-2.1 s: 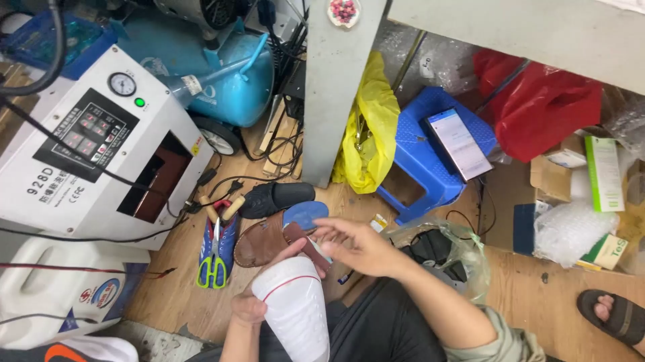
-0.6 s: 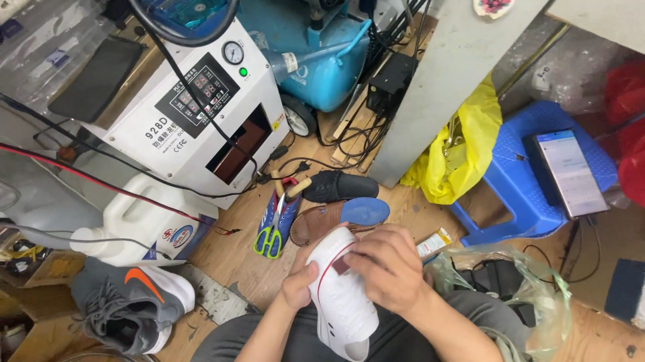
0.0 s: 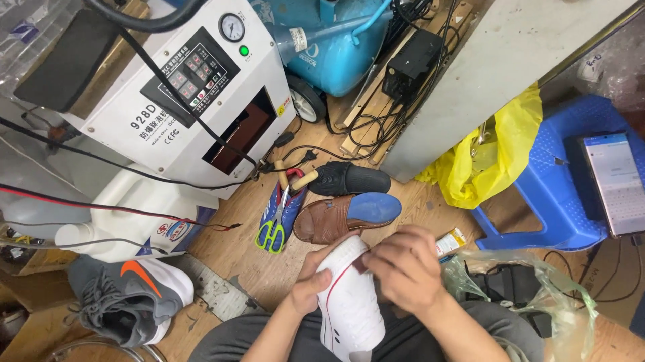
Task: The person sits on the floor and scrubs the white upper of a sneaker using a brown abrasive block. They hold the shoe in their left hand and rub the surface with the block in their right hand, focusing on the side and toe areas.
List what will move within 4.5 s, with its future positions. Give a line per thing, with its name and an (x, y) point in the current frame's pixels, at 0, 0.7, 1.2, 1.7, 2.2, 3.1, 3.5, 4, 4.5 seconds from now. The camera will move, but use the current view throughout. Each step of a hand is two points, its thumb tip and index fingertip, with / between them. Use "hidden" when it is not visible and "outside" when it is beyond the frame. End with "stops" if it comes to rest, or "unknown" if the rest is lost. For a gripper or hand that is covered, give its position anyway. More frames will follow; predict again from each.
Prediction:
brown abrasive block: (361, 263) (370, 236) (366, 259) (373, 254) (384, 240) (385, 241) (375, 254) (381, 250) (377, 254)
right hand: (371, 266)/(366, 258) (388, 232)/(376, 234) (363, 272)/(364, 259) (367, 275)/(358, 269) (388, 249)/(374, 248) (394, 242)/(381, 243) (363, 277)/(363, 266) (369, 273)/(364, 264) (373, 267)/(364, 263)

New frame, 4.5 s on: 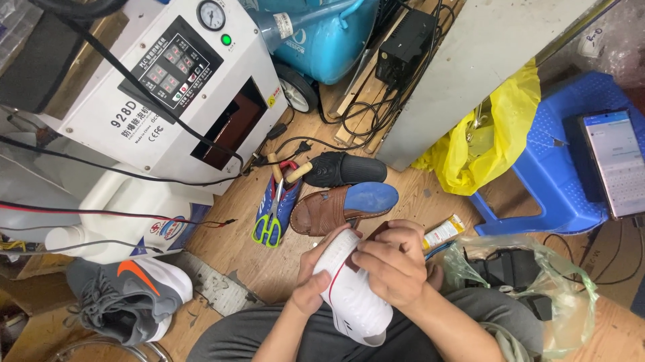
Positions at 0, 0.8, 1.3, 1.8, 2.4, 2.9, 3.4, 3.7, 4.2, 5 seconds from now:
white sneaker with red stripe: (352, 290) (357, 293) (356, 292) (359, 294) (360, 294) (358, 294) (357, 295) (357, 295) (350, 297) (336, 303)
brown abrasive block: (367, 247) (374, 245) (380, 240) (379, 237) (376, 241) (377, 238) (380, 237) hidden hidden hidden
left hand: (328, 276)/(350, 226) (332, 276)/(354, 230) (330, 278)/(350, 228) (330, 279)/(352, 231) (332, 278)/(354, 229) (325, 278)/(351, 230) (325, 283)/(349, 231) (325, 294)/(352, 238) (314, 290)/(335, 231) (296, 291)/(322, 233)
right hand: (363, 261)/(354, 257) (362, 272)/(356, 268) (369, 266)/(361, 260) (372, 255)/(363, 252) (367, 270)/(357, 264) (358, 268)/(358, 258) (371, 259)/(361, 248) (397, 252)/(385, 224) (601, 155)/outside (588, 145)/outside

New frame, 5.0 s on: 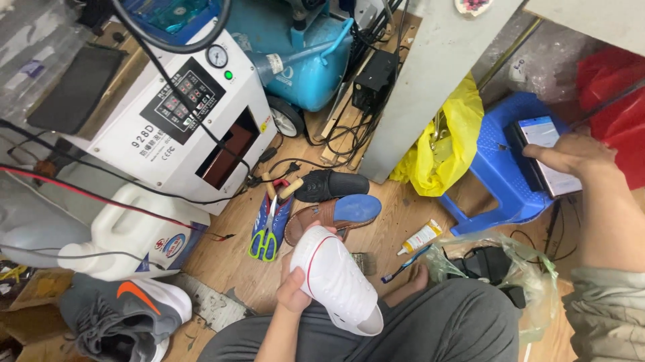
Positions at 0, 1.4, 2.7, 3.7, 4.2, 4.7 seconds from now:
white sneaker with red stripe: (335, 281) outside (347, 325) (340, 251) stops
brown abrasive block: hidden outside (362, 299) (359, 206) (343, 221) (345, 220)
left hand: (301, 270)/(318, 225) outside/(318, 324) (324, 320)/(337, 263) (316, 227)/(335, 205) (313, 229)/(332, 212) (312, 232)/(332, 218)
right hand: (522, 146)/(567, 134) outside (361, 315)/(348, 297) (345, 209)/(343, 199) (337, 227)/(327, 221) (341, 228)/(329, 221)

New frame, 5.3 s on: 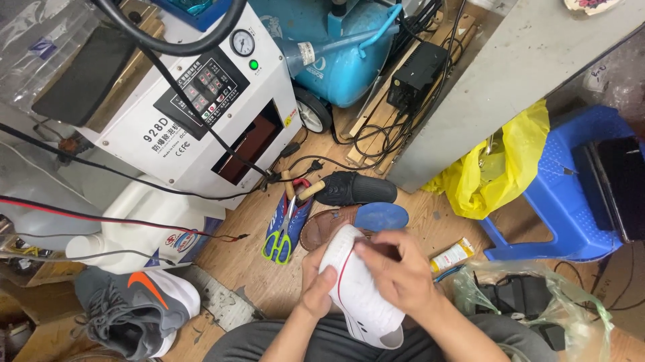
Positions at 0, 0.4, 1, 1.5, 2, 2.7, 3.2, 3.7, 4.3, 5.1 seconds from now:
white sneaker with red stripe: (361, 290) (360, 291) (348, 281) (347, 283) (345, 284) (349, 276) (356, 275) (362, 280) (347, 285) (366, 290)
brown abrasive block: (379, 249) (387, 232) (372, 260) (368, 266) (365, 269) (368, 268) (371, 267) (382, 260) (362, 273) (386, 246)
right hand: (365, 257)/(358, 247) (378, 238)/(367, 225) (361, 264)/(354, 249) (363, 277)/(350, 262) (361, 282)/(347, 265) (363, 276)/(349, 263) (365, 275)/(353, 264) (371, 263)/(362, 254) (359, 284)/(345, 267) (381, 252)/(364, 239)

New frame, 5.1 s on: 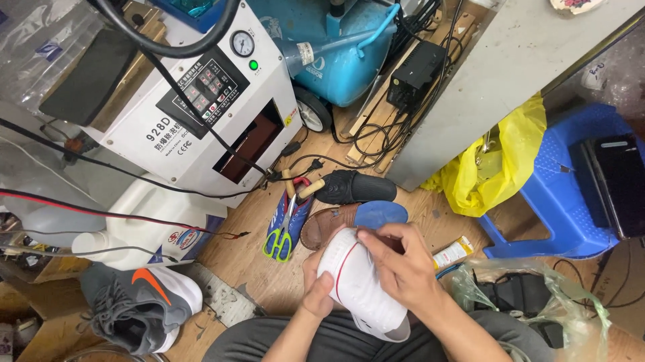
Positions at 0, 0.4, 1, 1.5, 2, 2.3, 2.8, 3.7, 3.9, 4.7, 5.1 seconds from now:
white sneaker with red stripe: (363, 284) (360, 284) (357, 295) (364, 304) (347, 295) (347, 293) (358, 300) stops
brown abrasive block: (383, 241) (395, 226) (396, 223) (374, 246) (402, 206) (380, 211) (362, 256) (371, 242) (363, 264) (362, 267) (374, 238)
left hand: (329, 275)/(345, 229) (323, 273)/(342, 226) (309, 263)/(342, 225) (338, 266)/(362, 253) (320, 244)/(347, 229) (312, 240)/(338, 225) (328, 257)/(355, 243) (342, 261)/(360, 263) (343, 260)/(356, 268) (344, 262)/(357, 269) (342, 268)/(351, 276)
right hand: (378, 247)/(361, 234) (386, 234)/(379, 219) (389, 226)/(377, 214) (352, 247)/(351, 229) (401, 211)/(404, 212) (377, 213)/(374, 209) (377, 253)/(364, 248) (375, 242)/(374, 236) (368, 264)/(361, 258) (368, 264)/(362, 263) (394, 227)/(377, 232)

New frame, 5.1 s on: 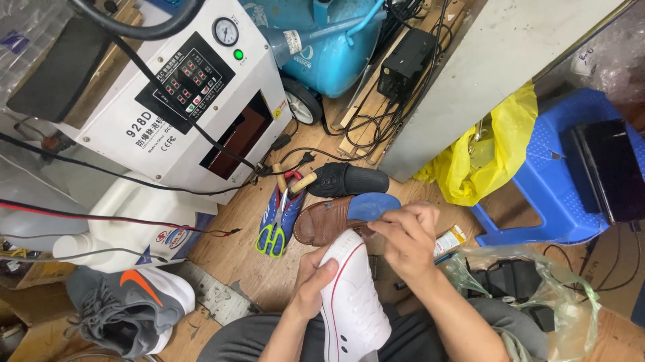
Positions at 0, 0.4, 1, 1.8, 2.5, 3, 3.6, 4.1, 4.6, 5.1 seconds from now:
brown abrasive block: (368, 231) (369, 236) (374, 236) (374, 240) (368, 253) (369, 250) (373, 250) (363, 262) (347, 274) (366, 256)
left hand: (335, 263)/(345, 270) (332, 256)/(345, 262) (329, 265)/(348, 260) (325, 275)/(351, 240) (329, 269)/(352, 237) (331, 268)/(353, 259) (333, 271)/(349, 231) (332, 266)/(354, 255) (335, 262)/(342, 271) (338, 262)/(346, 272)
right hand: (388, 219)/(371, 224) (394, 233)/(374, 228) (395, 228)/(376, 230) (383, 221)/(370, 225) (370, 263)/(358, 256) (365, 265)/(360, 255) (370, 265)/(360, 258) (362, 263)/(355, 262) (355, 271)/(348, 266) (371, 262)/(365, 259)

